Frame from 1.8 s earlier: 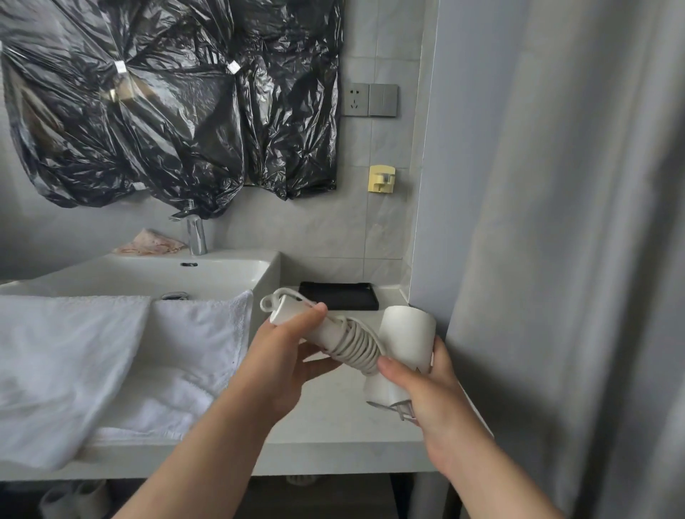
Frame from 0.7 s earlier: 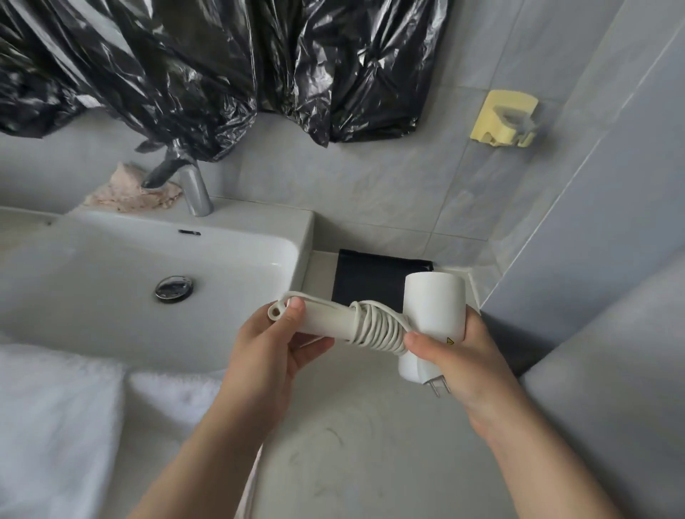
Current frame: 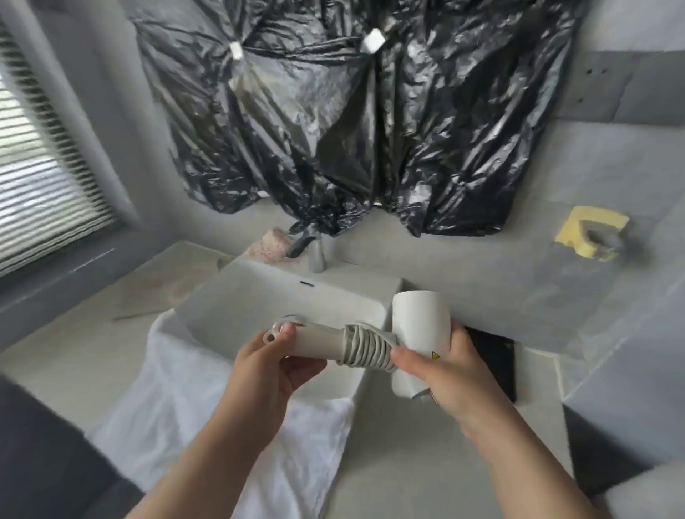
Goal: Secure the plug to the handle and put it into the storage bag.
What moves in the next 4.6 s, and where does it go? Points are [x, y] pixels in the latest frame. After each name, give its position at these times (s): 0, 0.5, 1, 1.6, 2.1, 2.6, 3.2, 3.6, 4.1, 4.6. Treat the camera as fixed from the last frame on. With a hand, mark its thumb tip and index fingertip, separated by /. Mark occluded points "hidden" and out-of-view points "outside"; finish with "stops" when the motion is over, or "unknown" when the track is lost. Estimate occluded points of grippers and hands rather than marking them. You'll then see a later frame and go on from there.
white hair dryer with wrapped cord: [380, 346] [196, 330] [26, 307] [98, 262] [171, 262] [192, 265] [179, 280] [171, 283] [152, 284] [153, 280]
beige drawstring storage bag: [166, 291] [166, 291] [166, 291] [166, 291] [166, 291] [177, 284] [171, 294] [179, 283] [156, 266] [131, 270]
left hand: [289, 325]/[306, 328] [84, 328]/[113, 327] outside [42, 249]/[52, 251] [138, 242]/[145, 243] [165, 304]/[179, 293] [129, 335]/[174, 315] [136, 316]/[145, 307] [151, 264]/[135, 265] [142, 271]/[130, 273]
right hand: [390, 354]/[418, 321] [205, 339]/[242, 304] [32, 312]/[82, 282] [108, 268]/[139, 256] [178, 266]/[193, 267] [188, 262]/[198, 271] [174, 278]/[184, 287] [165, 280]/[177, 292] [147, 281]/[165, 289] [141, 277]/[168, 286]

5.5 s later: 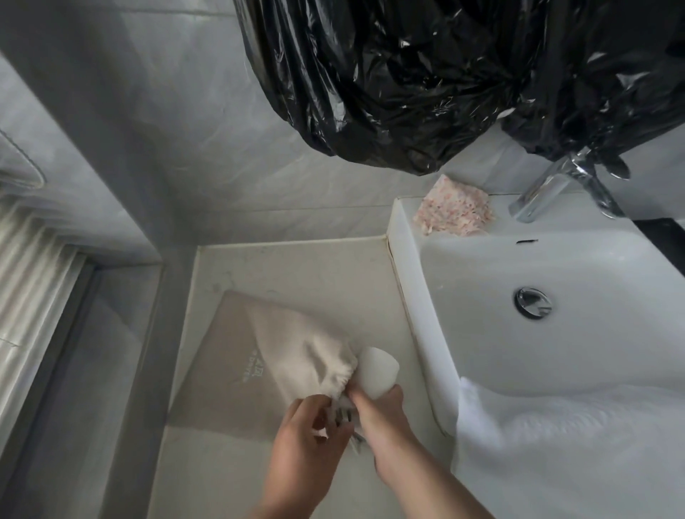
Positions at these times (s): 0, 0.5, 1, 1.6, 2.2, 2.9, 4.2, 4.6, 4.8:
white hair dryer with wrapped cord: [369, 375] [361, 372] [331, 409] [329, 392] [314, 375] [316, 360] [312, 336] [325, 333] [318, 344]
beige drawstring storage bag: [262, 366] [264, 363] [259, 365] [272, 338] [282, 318] [284, 310] [285, 299] [291, 297] [291, 301]
left hand: [349, 429]/[339, 410] [335, 434]/[340, 401] [349, 435]/[332, 426] [315, 394]/[275, 398] [283, 367]/[285, 377] [286, 344]/[293, 358] [276, 328]/[268, 325] [283, 313]/[273, 337] [266, 329]/[262, 342]
right hand: [346, 377]/[371, 385] [344, 393]/[348, 403] [331, 368]/[338, 362] [359, 356]/[372, 361] [362, 351]/[354, 339] [325, 375]/[348, 342] [347, 330]/[380, 340] [365, 327]/[383, 336] [349, 341]/[372, 340]

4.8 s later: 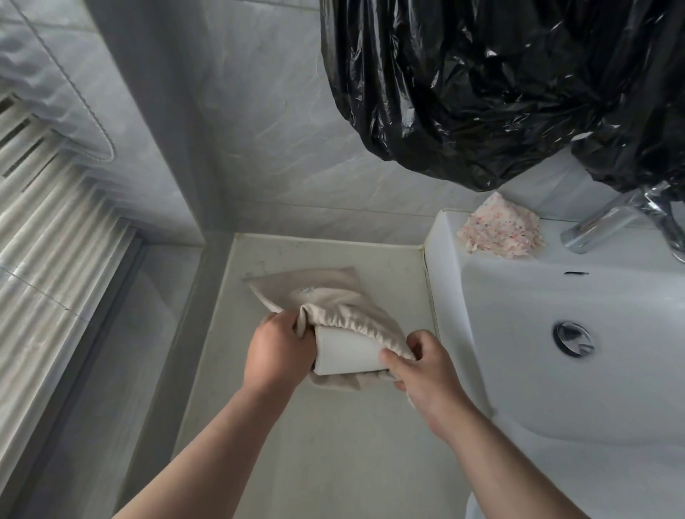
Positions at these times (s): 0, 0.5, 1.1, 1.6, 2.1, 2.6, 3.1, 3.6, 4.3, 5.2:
white hair dryer with wrapped cord: [348, 350] [347, 371] [340, 391] [332, 392] [326, 390] [322, 376] [331, 380] hidden hidden hidden
beige drawstring storage bag: [326, 302] [325, 319] [324, 332] [318, 328] [322, 330] [324, 328] [327, 333] [328, 350] [325, 349] [320, 360]
left hand: [298, 326]/[293, 340] [298, 358]/[306, 352] [295, 373]/[283, 367] [302, 377]/[304, 377] [298, 376]/[298, 365] [268, 395]/[267, 406] [324, 352]/[315, 386] [330, 389]/[320, 400] [326, 399]/[304, 385] [213, 435]/[199, 441]
right hand: [380, 352]/[403, 355] [387, 357]/[405, 362] [388, 407]/[386, 382] [348, 378]/[359, 368] [351, 384]/[354, 341] [347, 377]/[362, 337] [370, 337]/[365, 370] [357, 375]/[360, 390] [354, 373]/[348, 389] [423, 438]/[431, 459]

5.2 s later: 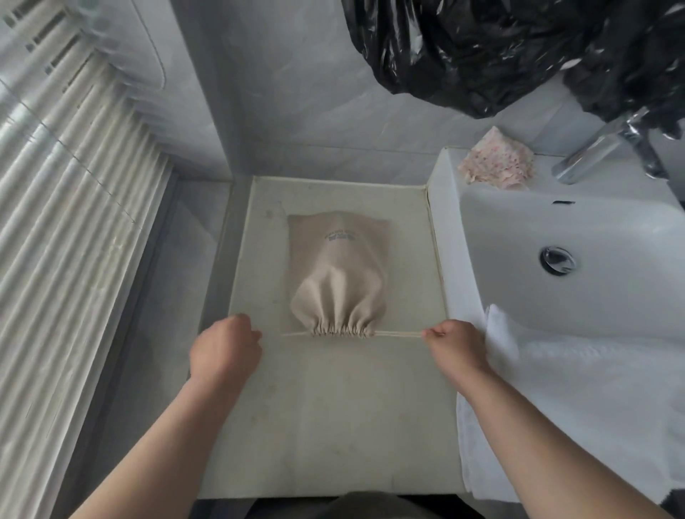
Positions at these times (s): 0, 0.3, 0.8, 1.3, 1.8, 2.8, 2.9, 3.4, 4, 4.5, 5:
beige drawstring storage bag: [338, 273] [339, 273] [345, 282] [356, 292] [361, 292] outside outside outside outside outside outside
left hand: [254, 330]/[243, 335] [313, 329]/[305, 338] [372, 350]/[364, 360] [320, 256]/[308, 270] [317, 249]/[316, 254] outside/[676, 382] outside outside outside outside outside
right hand: [425, 332]/[431, 347] [391, 342]/[396, 357] [398, 313]/[398, 318] [414, 293]/[411, 293] [401, 290]/[404, 284] outside outside outside outside outside outside

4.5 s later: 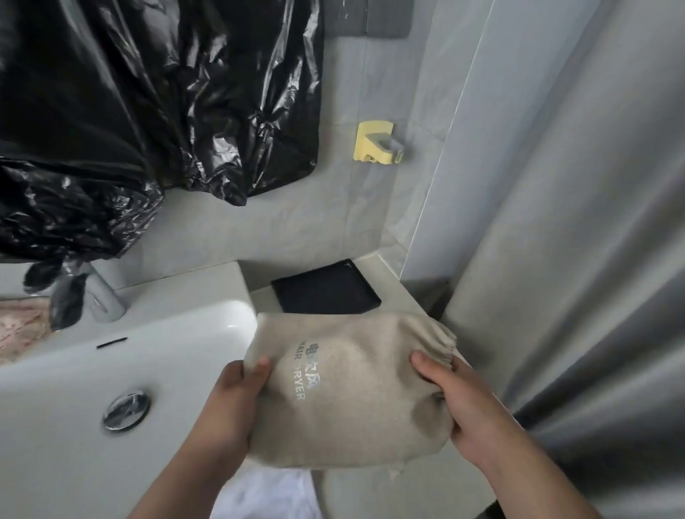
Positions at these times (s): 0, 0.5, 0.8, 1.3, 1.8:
beige drawstring storage bag: [348, 387] [403, 334] [367, 298] [336, 286] [335, 286]
left hand: [268, 355]/[272, 374] [339, 319]/[339, 338] [323, 293]/[320, 313] [298, 287]/[298, 296] [296, 288]/[277, 290]
right hand: [409, 355]/[406, 346] [447, 300]/[438, 298] [402, 268]/[399, 265] [362, 268]/[359, 264] [359, 264]/[369, 252]

